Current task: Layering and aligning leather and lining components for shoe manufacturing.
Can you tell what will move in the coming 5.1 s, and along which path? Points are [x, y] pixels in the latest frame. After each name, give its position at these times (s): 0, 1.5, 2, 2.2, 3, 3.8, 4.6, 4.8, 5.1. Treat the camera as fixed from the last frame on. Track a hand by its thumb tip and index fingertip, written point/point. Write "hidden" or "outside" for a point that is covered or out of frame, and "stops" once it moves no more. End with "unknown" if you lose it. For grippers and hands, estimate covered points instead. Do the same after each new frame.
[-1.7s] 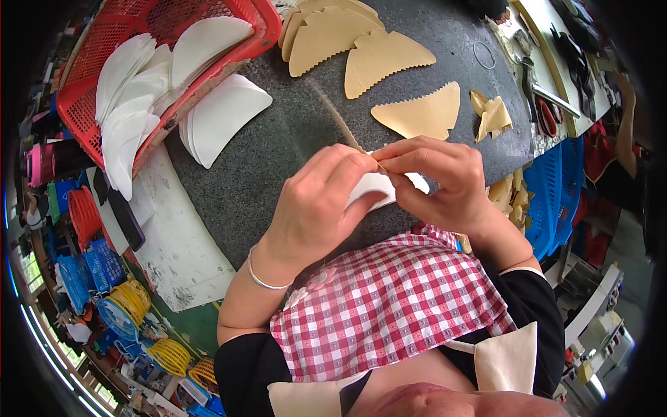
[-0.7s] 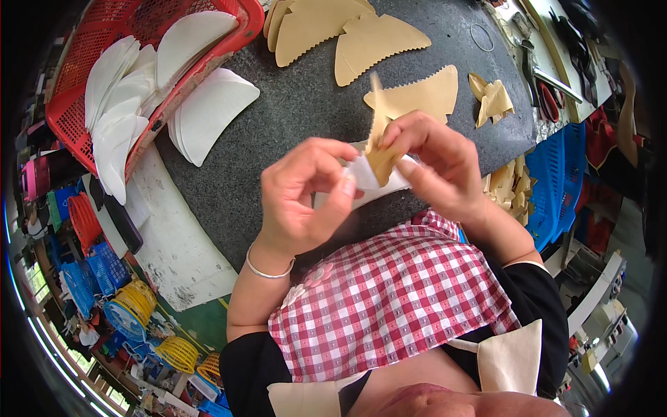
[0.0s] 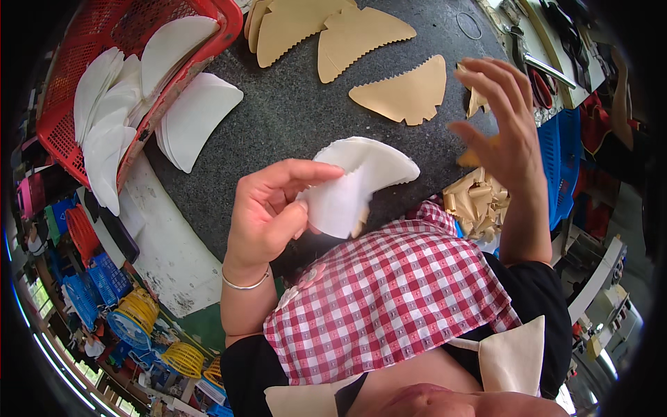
white serrated lining piece: [339, 202] [319, 132] [318, 128] [312, 123] [326, 141] [319, 125] [299, 129] [319, 138] [338, 137]
small tan paper scrap: [361, 220] hidden hidden hidden [372, 152] [370, 136] [345, 126] [354, 142] [420, 114]
left hand: [300, 211]/[335, 178] [310, 195]/[287, 135] [310, 190]/[293, 131] [306, 190]/[286, 129] [294, 189]/[275, 136] [353, 186]/[316, 108] [349, 165]/[304, 126] [349, 169]/[310, 132] [354, 179]/[315, 124]
right hand: [461, 105]/[473, 83] [378, 175]/[374, 173] [378, 168]/[368, 162] [377, 170]/[366, 163] [387, 157]/[378, 148] [379, 161]/[388, 145] [370, 158]/[366, 145] [376, 164]/[371, 156] [433, 118]/[430, 111]

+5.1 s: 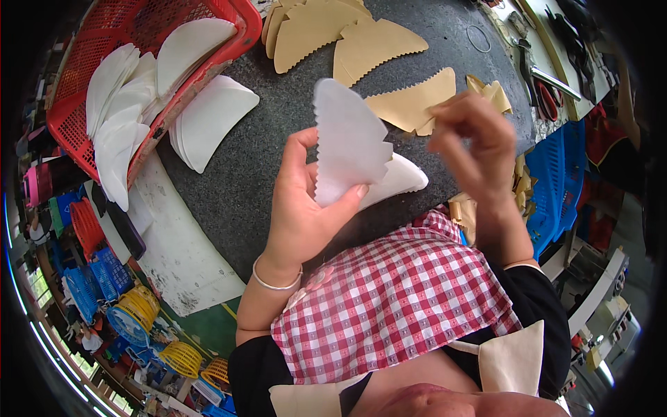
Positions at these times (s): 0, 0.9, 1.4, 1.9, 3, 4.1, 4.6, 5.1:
white serrated lining piece: [348, 144] [386, 223] [361, 173] [360, 178] [363, 184] [363, 184] hidden hidden
thick stack of white leather pieces: [210, 119] [210, 119] [210, 119] [210, 119] [249, 109] [243, 106] stops
thin stack of white leather pieces: hidden hidden hidden hidden hidden [309, 127] [311, 125] [324, 122]
white curved leather piece: hidden hidden hidden hidden hidden [306, 114] [372, 179] [386, 187]
stack of tan paper-backed linings: [415, 103] [415, 103] [415, 103] [415, 103] [400, 108] [392, 122] [392, 122] [429, 113]
left hand: [363, 185]/[327, 130] [377, 271]/[365, 147] [305, 205]/[310, 199] [333, 200]/[320, 212] [266, 146]/[260, 130] [286, 133]/[279, 133] [357, 213]/[355, 199] [380, 154]/[390, 131]
right hand: [440, 128]/[438, 121] [413, 192]/[424, 168] [404, 158]/[418, 153] [395, 168]/[407, 160] [392, 133]/[403, 95] [395, 118]/[369, 105] [385, 102]/[381, 94] [515, 81]/[524, 67]

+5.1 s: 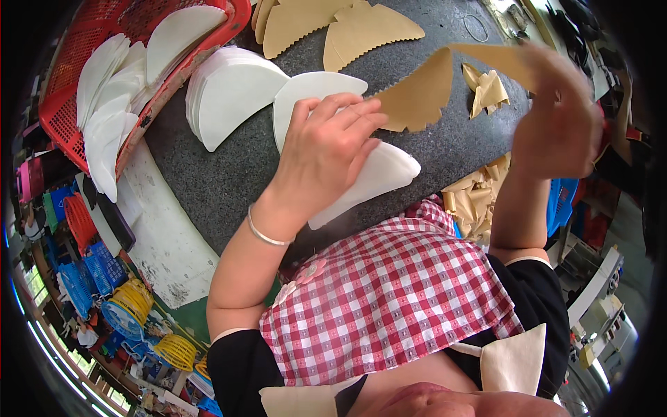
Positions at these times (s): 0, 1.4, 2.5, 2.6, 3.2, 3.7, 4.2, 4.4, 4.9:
white curved leather piece: [375, 175] [375, 175] [375, 175] [371, 176] [349, 179] [343, 205] hidden hidden hidden
stack of tan paper-backed linings: [419, 99] [394, 101] [394, 101] [394, 101] [394, 101] [394, 101] [393, 94] [402, 85] [409, 108]
white serrated lining piece: [500, 59] [312, 93] [351, 171] [343, 172] [347, 175] [339, 204] [362, 171] [363, 177] [363, 177]
left hand: [369, 142]/[379, 118] [362, 159]/[345, 139] [278, 206]/[297, 198] [256, 224]/[289, 210] [326, 202]/[309, 217] [330, 218]/[334, 199] [323, 181]/[327, 195] [317, 181]/[322, 194] [365, 122]/[381, 115]
right hand: [508, 65]/[518, 51] [375, 142]/[369, 132] [399, 173]/[418, 152] [393, 162]/[413, 151] [384, 168]/[400, 162] [427, 151]/[411, 126] [396, 138]/[382, 106] [407, 115]/[387, 91] [457, 68]/[456, 63]

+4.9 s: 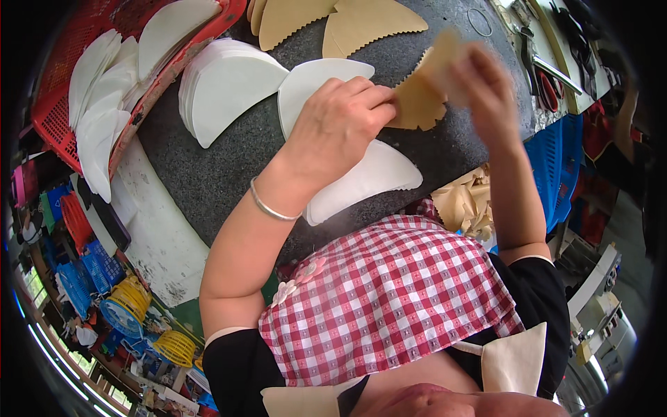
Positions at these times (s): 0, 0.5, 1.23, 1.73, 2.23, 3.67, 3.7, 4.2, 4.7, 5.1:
thin stack of white leather pieces: [311, 83] [311, 83] [311, 83] [311, 83] [311, 83] [318, 95] [319, 94] [327, 97] stops
stack of tan paper-backed linings: [417, 102] [418, 95] [421, 79] [421, 79] [421, 79] [398, 101] [399, 99] [426, 70] hidden hidden
white serrated lining piece: [443, 60] [423, 52] [359, 88] [372, 187] [351, 191] [359, 171] [359, 171] [359, 171] hidden hidden
tan backing paper: [443, 60] [422, 52] [362, 88] [488, 144] hidden hidden hidden hidden hidden hidden
white curved leather piece: hidden hidden hidden hidden hidden [322, 84] [323, 83] [333, 86] [392, 172] [380, 182]
white serrated lining piece: hidden hidden hidden hidden hidden hidden hidden hidden [414, 98] [363, 98]
tan backing paper: hidden hidden hidden hidden hidden hidden hidden hidden [414, 98] [363, 98]
left hand: [371, 115]/[388, 109] [374, 123]/[378, 113] [381, 180]/[362, 151] [310, 191]/[328, 133] [281, 208]/[282, 173] [317, 119]/[299, 114] [315, 117]/[299, 113] [295, 145]/[285, 139] [375, 187]/[366, 163] [360, 165]/[364, 157]
right hand: [469, 64]/[468, 60] [398, 126]/[392, 109] [382, 157]/[381, 150] [515, 77]/[506, 70] [402, 166]/[411, 139] [390, 123]/[397, 93] [389, 121]/[391, 92] [384, 122]/[355, 93] [412, 154]/[391, 133] [388, 163]/[388, 155]

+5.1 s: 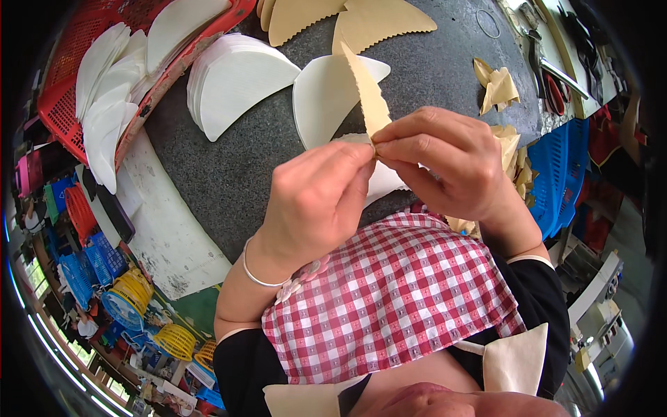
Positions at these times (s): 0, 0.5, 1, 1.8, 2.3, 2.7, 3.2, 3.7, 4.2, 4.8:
white curved leather piece: [384, 179] [384, 179] [384, 179] [384, 179] [384, 179] [384, 179] [384, 179] hidden hidden [372, 189]
white serrated lining piece: [368, 96] [376, 91] [382, 89] [389, 213] [391, 175] [379, 174] [478, 137] [394, 171] [375, 172] [370, 188]
tan backing paper: [368, 96] [378, 90] [385, 89] [506, 164] hidden hidden hidden hidden hidden hidden
left hand: [365, 162]/[369, 154] [393, 204]/[351, 172] [386, 174]/[369, 161] [307, 207]/[339, 180] [330, 252]/[321, 215] [355, 230]/[338, 224] [333, 245]/[298, 177] [353, 217]/[334, 211] [344, 199]/[333, 208] [374, 201]/[377, 160]
right hand: [392, 160]/[392, 152] [385, 174]/[388, 166] [385, 161]/[387, 157] [492, 93]/[498, 80] [436, 160]/[458, 156] [417, 165]/[444, 165] [492, 172]/[520, 165] [438, 171]/[471, 167] [410, 163]/[436, 159] [407, 198]/[428, 184]

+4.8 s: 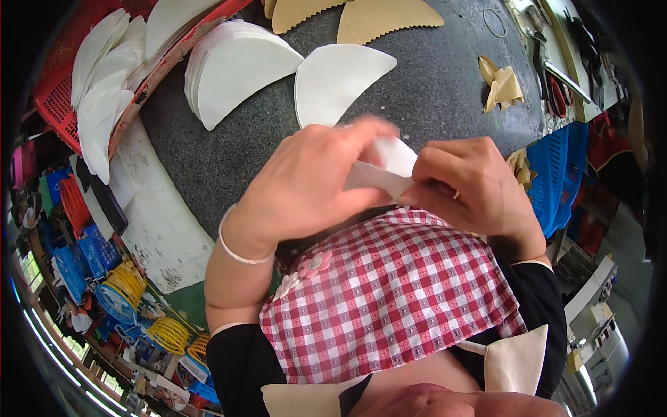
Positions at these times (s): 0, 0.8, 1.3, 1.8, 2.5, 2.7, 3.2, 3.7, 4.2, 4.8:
thin stack of white leather pieces: [337, 81] [337, 81] [300, 84] [270, 93] stops
white serrated lining piece: [375, 179] [369, 166] [361, 169] [361, 169] [361, 169] [361, 169] [361, 169] [361, 169] hidden hidden
stack of tan paper-backed linings: [385, 16] [385, 16] [408, 30] [419, 45] [410, 48] stops
white serrated lining piece: hidden hidden hidden [576, 28] [341, 68] [341, 65] [338, 112] [375, 97] [362, 171] [366, 166]
tan backing paper: hidden hidden hidden [575, 30] [342, 68] [342, 65] [440, 70] [530, 123] stops
left hand: [376, 193]/[381, 151] [316, 166]/[339, 174] [278, 129]/[301, 119] [373, 86]/[384, 68] [342, 137]/[346, 126] [358, 140]/[353, 124] [254, 162]/[312, 90] [392, 177]/[360, 116] [326, 185]/[313, 190] [303, 149]/[276, 145]
right hand: [410, 191]/[432, 178] [402, 69]/[398, 46] [400, 64]/[390, 53] unknown

